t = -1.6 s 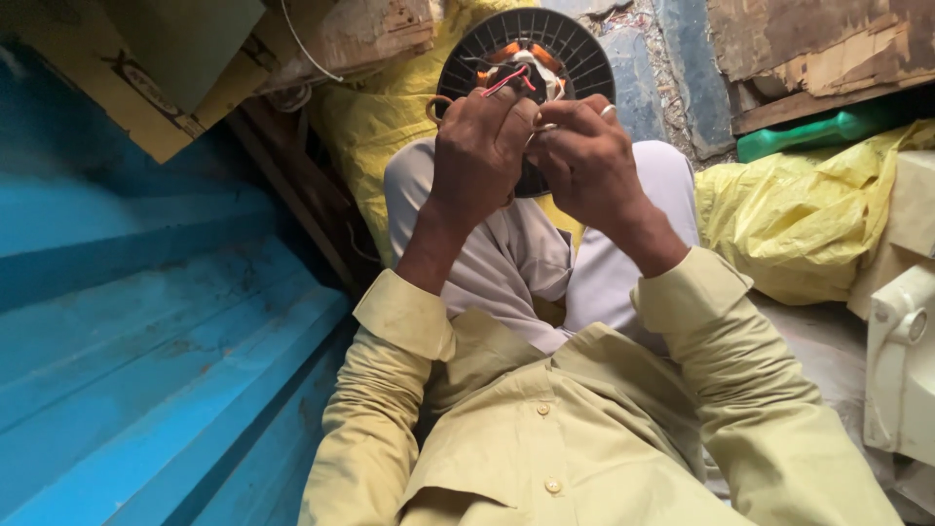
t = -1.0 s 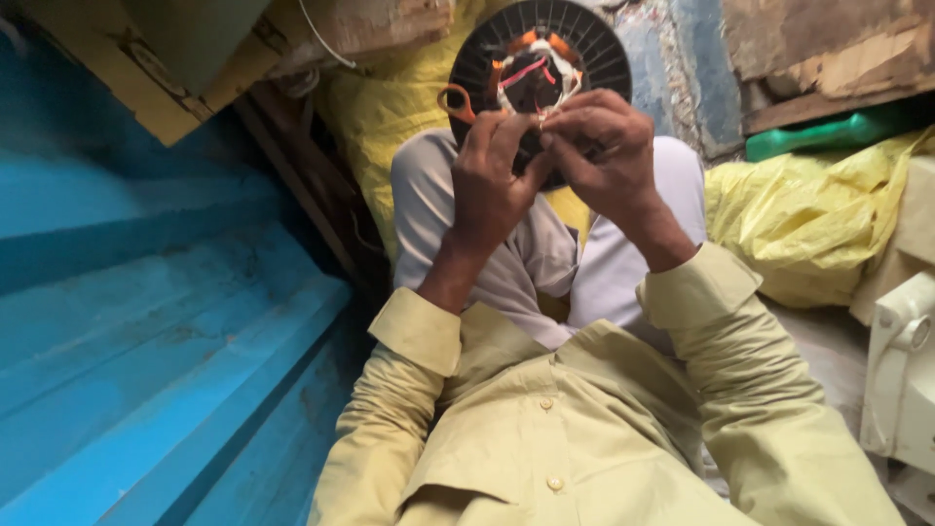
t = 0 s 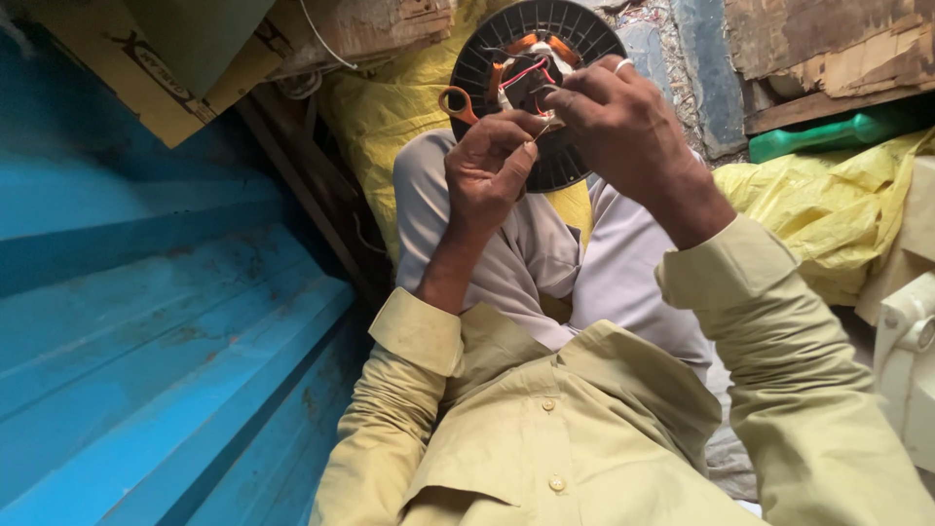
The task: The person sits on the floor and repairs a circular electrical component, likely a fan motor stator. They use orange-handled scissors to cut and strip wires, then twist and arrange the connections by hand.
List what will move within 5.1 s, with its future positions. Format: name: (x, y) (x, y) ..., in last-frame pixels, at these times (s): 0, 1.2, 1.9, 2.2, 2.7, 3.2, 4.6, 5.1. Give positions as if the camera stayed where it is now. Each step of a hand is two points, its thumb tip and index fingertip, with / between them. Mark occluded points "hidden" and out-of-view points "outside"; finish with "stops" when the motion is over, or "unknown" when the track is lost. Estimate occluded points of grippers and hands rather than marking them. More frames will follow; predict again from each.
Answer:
left hand: (529, 147)/(526, 138) (545, 150)/(546, 148) (547, 156)/(546, 152) (547, 157)/(547, 149) (548, 156)/(548, 151) (545, 153)/(547, 147) (544, 159)/(550, 151) (555, 157)/(557, 156)
right hand: (560, 120)/(554, 102) (558, 129)/(548, 101) (574, 116)/(564, 116) (574, 108)/(571, 104) (580, 126)/(587, 122) (562, 142)/(537, 125) (550, 130)/(567, 124) (568, 121)/(580, 103)

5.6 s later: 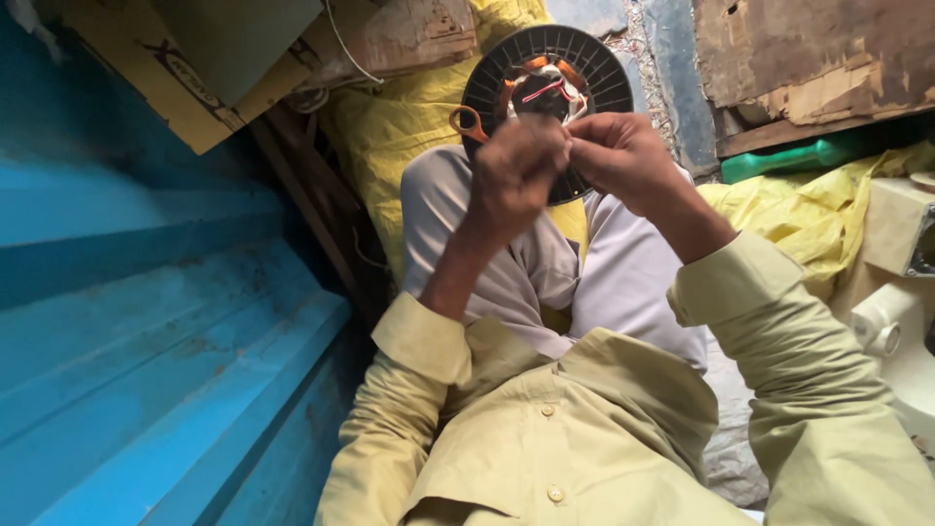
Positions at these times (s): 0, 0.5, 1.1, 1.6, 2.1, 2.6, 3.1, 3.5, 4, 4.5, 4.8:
orange-handled scissors: (476, 133) (476, 133) (476, 133) (476, 133) (476, 133) (476, 133) (476, 133) (476, 133) (466, 115) (547, 202) (586, 220)
left hand: (553, 160)/(556, 155) (546, 138)/(539, 98) (546, 138)/(531, 121) (549, 151)/(549, 121) (520, 128)/(525, 121) (558, 173)/(558, 166) (551, 169)/(572, 143) (547, 136)/(548, 126) (553, 139)/(552, 131) (505, 154)/(492, 132) (532, 237)/(539, 219)
right hand: (569, 148)/(558, 148) (567, 143)/(562, 142) (564, 144)/(565, 148) (568, 146)/(562, 148) (563, 164)/(567, 163) (563, 161)/(555, 168) (553, 189)/(547, 188) (536, 211)/(522, 186) (521, 209)/(511, 194) (574, 231)/(568, 217) (604, 237)/(605, 227)

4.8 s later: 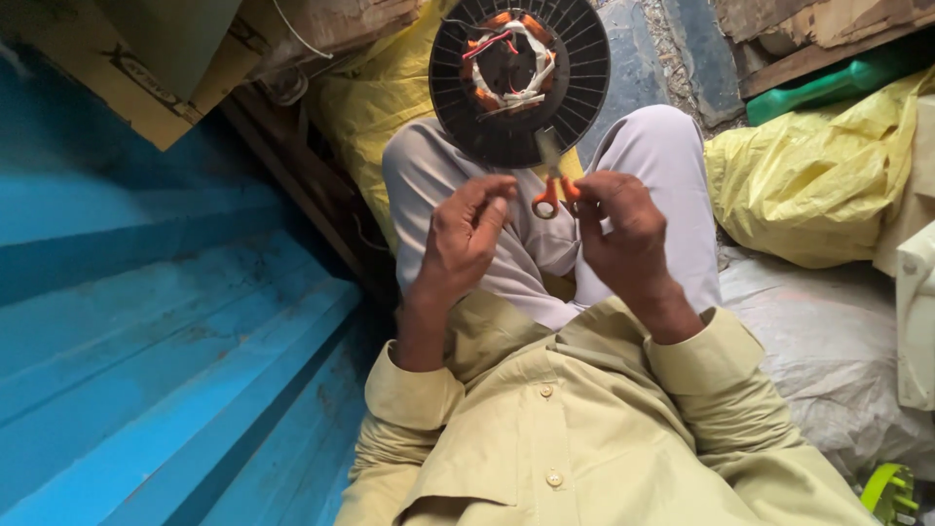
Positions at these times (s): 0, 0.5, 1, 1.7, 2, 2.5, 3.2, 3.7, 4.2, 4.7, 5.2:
orange-handled scissors: (555, 181) (563, 209) (582, 195) (573, 125) (577, 116) (574, 138) (578, 134) (626, 70) (599, 105) stops
left hand: (506, 204)/(514, 184) (542, 209)/(550, 194) (524, 166)/(519, 145) (514, 115)/(519, 101) (525, 111)/(534, 99) (539, 115)/(548, 102) (544, 120)/(553, 116) (489, 127)/(481, 114) (540, 100)/(532, 79) (533, 113)/(517, 85) (513, 8)/outside
right hand: (583, 197)/(581, 187) (586, 232)/(574, 202) (569, 235)/(568, 174) (589, 161)/(571, 119) (568, 150)/(557, 107) (546, 163)/(544, 109) (548, 156)/(548, 107) (606, 92)/(623, 62) (560, 57)/(539, 46) (553, 63)/(534, 52) (627, 166)/(634, 148)

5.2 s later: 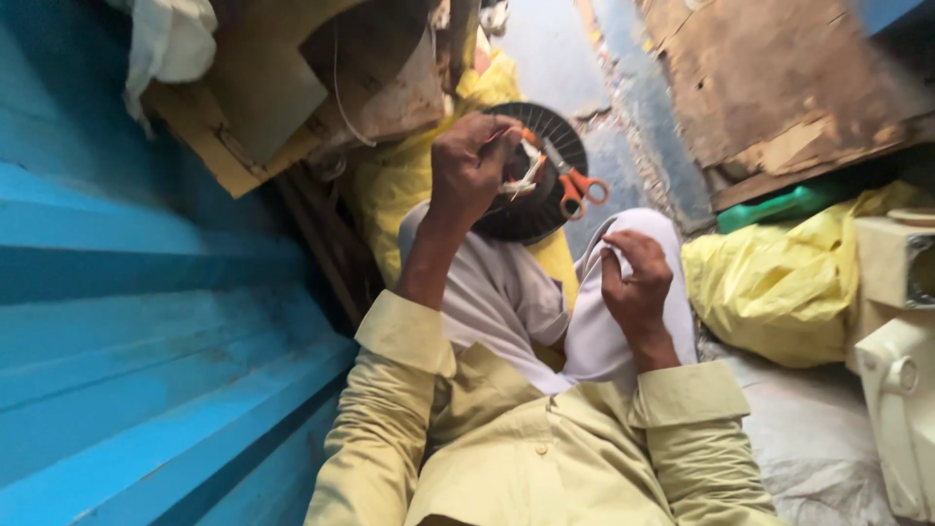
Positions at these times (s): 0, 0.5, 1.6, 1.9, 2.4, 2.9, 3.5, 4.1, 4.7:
orange-handled scissors: (570, 178) (574, 181) (882, 476) outside outside outside (654, 349) (512, 115) (534, 145)
fan motor stator with lead wires: (514, 161) (520, 171) (520, 171) (520, 171) (520, 171) (520, 171) (520, 171) (536, 196) (544, 191)
left hand: (517, 132)/(516, 123) (443, 115)/(452, 117) (486, 83)/(496, 93) (477, 86)/(479, 90) (456, 85)/(465, 85) (477, 84)/(469, 71) (516, 146)/(515, 136) (535, 157)/(553, 145) (573, 169)/(571, 156)
right hand: (606, 249)/(610, 235) (569, 201)/(562, 185) (801, 385)/(836, 347) outside outside (869, 251)/(882, 229) (637, 319)/(650, 262) (551, 250)/(563, 181) (577, 253)/(575, 196)

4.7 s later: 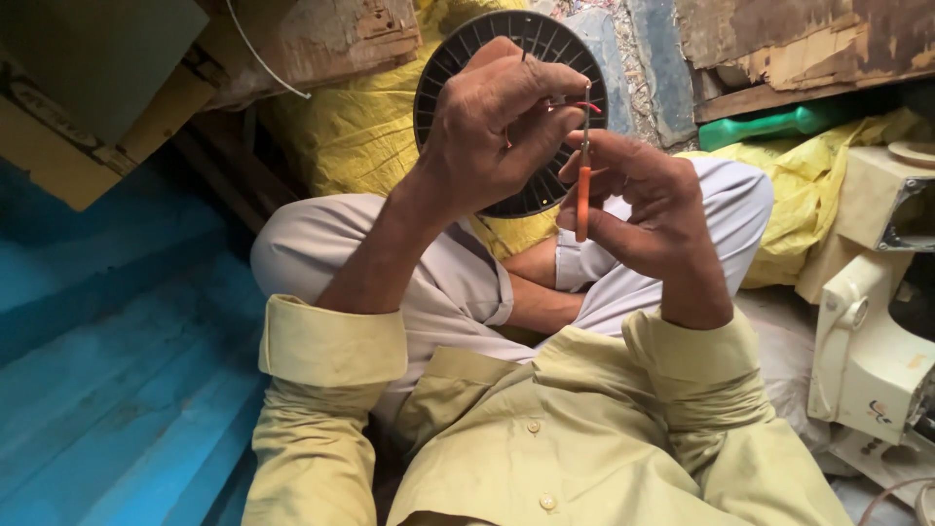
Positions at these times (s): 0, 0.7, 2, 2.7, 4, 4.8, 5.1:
orange-handled scissors: (584, 172) (576, 141) (706, 89) (582, 159) (627, 160) (605, 182) (611, 179)
fan motor stator with lead wires: (529, 123) (519, 117) hidden (532, 157) (493, 130) (520, 149) (517, 141)
left hand: (579, 107)/(581, 88) (562, 102)/(552, 94) (564, 115)/(549, 128) (571, 116)/(566, 119) (426, 44)/outside (567, 113)/(558, 83) (562, 110)/(522, 19)
right hand: (567, 214)/(572, 136) (564, 173)/(576, 109) (705, 103)/(700, 59) (560, 192)/(581, 112) (601, 198)/(623, 132) (580, 214)/(604, 145) (586, 211)/(610, 145)

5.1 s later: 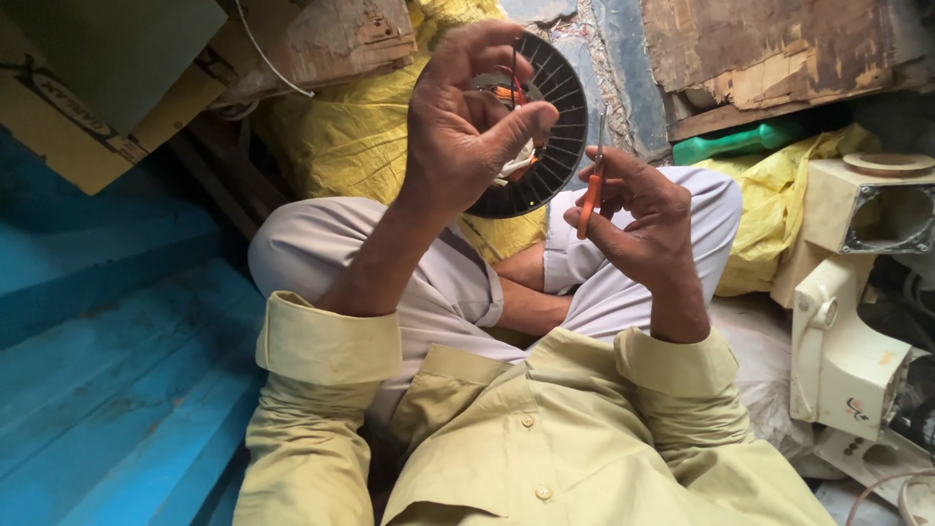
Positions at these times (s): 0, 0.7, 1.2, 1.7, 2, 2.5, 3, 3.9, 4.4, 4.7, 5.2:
orange-handled scissors: (595, 183) (595, 187) (573, 180) (571, 178) (573, 174) (565, 185) (665, 97) (568, 217) (559, 183) (561, 179) (657, 130)
fan motor stator with lead wires: (511, 140) (526, 145) (491, 119) (489, 118) (494, 114) (499, 132) (503, 149) (514, 137) stops
left hand: (550, 114)/(513, 33) (543, 117)/(541, 96) (559, 134)/(560, 113) (564, 136)/(559, 129) (561, 134)/(556, 134) (548, 131)/(548, 132) (533, 123)/(530, 122) (542, 130)/(546, 124) (546, 133)/(543, 129) stops
right hand: (572, 213)/(592, 151) (572, 217)/(591, 153) (556, 218)/(565, 150) (552, 215)/(564, 143) (570, 197)/(570, 138) (562, 235)/(548, 165) (665, 136)/(652, 87) (548, 250)/(560, 178) (542, 221)/(551, 153) (542, 218)/(552, 145) (642, 154)/(648, 104)

